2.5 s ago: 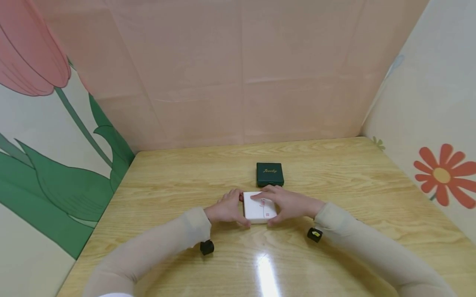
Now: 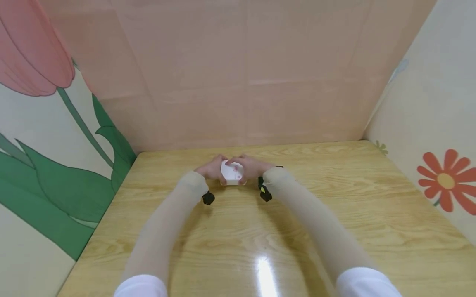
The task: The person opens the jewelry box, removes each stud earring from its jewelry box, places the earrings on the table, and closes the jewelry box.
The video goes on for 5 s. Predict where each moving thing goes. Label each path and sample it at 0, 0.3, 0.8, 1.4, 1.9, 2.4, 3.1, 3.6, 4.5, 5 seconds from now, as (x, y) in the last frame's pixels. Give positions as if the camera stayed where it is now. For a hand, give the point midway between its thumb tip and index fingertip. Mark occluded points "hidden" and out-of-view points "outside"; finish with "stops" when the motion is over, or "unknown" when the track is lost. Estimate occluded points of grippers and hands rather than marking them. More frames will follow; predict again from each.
dark green box lid with gold lettering: (272, 176) (272, 176) (272, 176) (272, 176) (274, 176) (275, 178) (259, 192) (260, 208) (261, 212) (260, 212)
dark green jewelry box base: (272, 187) (272, 187) (272, 187) (272, 187) (273, 188) (274, 191) (259, 207) (259, 223) (260, 227) (260, 228)
left hand: (236, 172) (236, 174) (238, 169) (271, 171) (278, 177) (278, 178) (260, 192) (262, 210) (255, 216) (257, 216)
right hand: (242, 174) (242, 176) (246, 170) (283, 164) (285, 176) (284, 179) (272, 193) (272, 211) stops

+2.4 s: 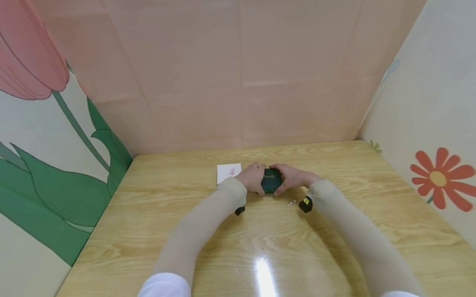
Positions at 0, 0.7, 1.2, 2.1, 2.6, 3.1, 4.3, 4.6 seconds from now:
dark green box lid with gold lettering: (271, 178) (255, 192) (256, 208) (257, 212) stops
dark green jewelry box base: (270, 191) (255, 207) (256, 223) (257, 227) stops
left hand: (274, 179) (257, 193) (259, 210) (252, 216) stops
right hand: (280, 179) (268, 193) (269, 211) (270, 214) (269, 214) (261, 215) (257, 221) (257, 221)

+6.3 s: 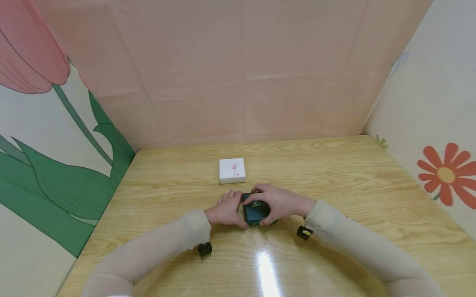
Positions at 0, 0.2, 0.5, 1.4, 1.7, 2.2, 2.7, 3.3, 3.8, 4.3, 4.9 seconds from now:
dark green box lid with gold lettering: (258, 207) (258, 207) (258, 208) (258, 208) (258, 208) (259, 208) (259, 208) (270, 176) (302, 154) (309, 162) (311, 178)
dark green jewelry box base: (257, 224) (257, 224) (258, 223) (258, 224) (258, 224) (259, 224) (258, 224) (261, 210) stops
right hand: (261, 215) (261, 215) (261, 215) (260, 216) (261, 216) (261, 216) (262, 215) (273, 182) (303, 154) (312, 160) (313, 175)

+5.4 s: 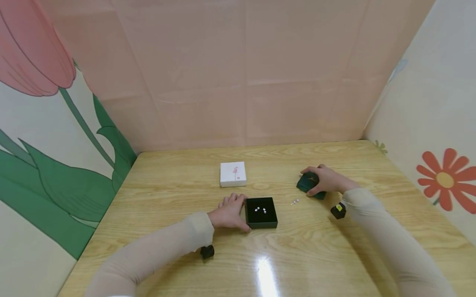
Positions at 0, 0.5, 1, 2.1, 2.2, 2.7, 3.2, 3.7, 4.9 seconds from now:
right hand: (313, 184) (306, 172) (289, 168) (273, 207) stops

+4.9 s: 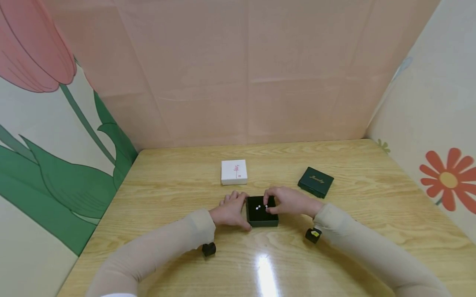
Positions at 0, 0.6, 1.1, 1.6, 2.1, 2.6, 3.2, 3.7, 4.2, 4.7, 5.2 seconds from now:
pearl stud earring: (266, 207) (268, 206) (276, 186) (284, 192) (286, 197) (287, 199) (287, 200) hidden hidden hidden hidden
right hand: (275, 208) (275, 207) (284, 188) (294, 191) (295, 195) (296, 200) (295, 200) (287, 195) (273, 197) (268, 207) (268, 209)

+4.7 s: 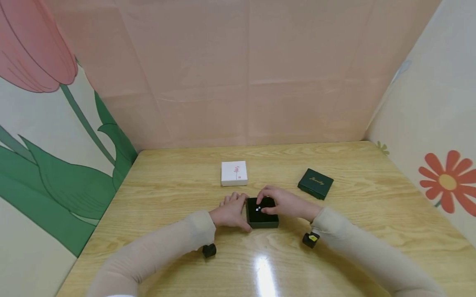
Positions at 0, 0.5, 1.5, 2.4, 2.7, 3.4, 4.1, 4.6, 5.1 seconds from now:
pearl stud earring: (258, 209) (258, 209) (258, 209) (259, 206) (265, 196) (284, 185) (285, 197) (285, 199) (285, 201)
right hand: (268, 208) (268, 210) (268, 209) (269, 206) (275, 196) (293, 186) (297, 197) (296, 199) (297, 201)

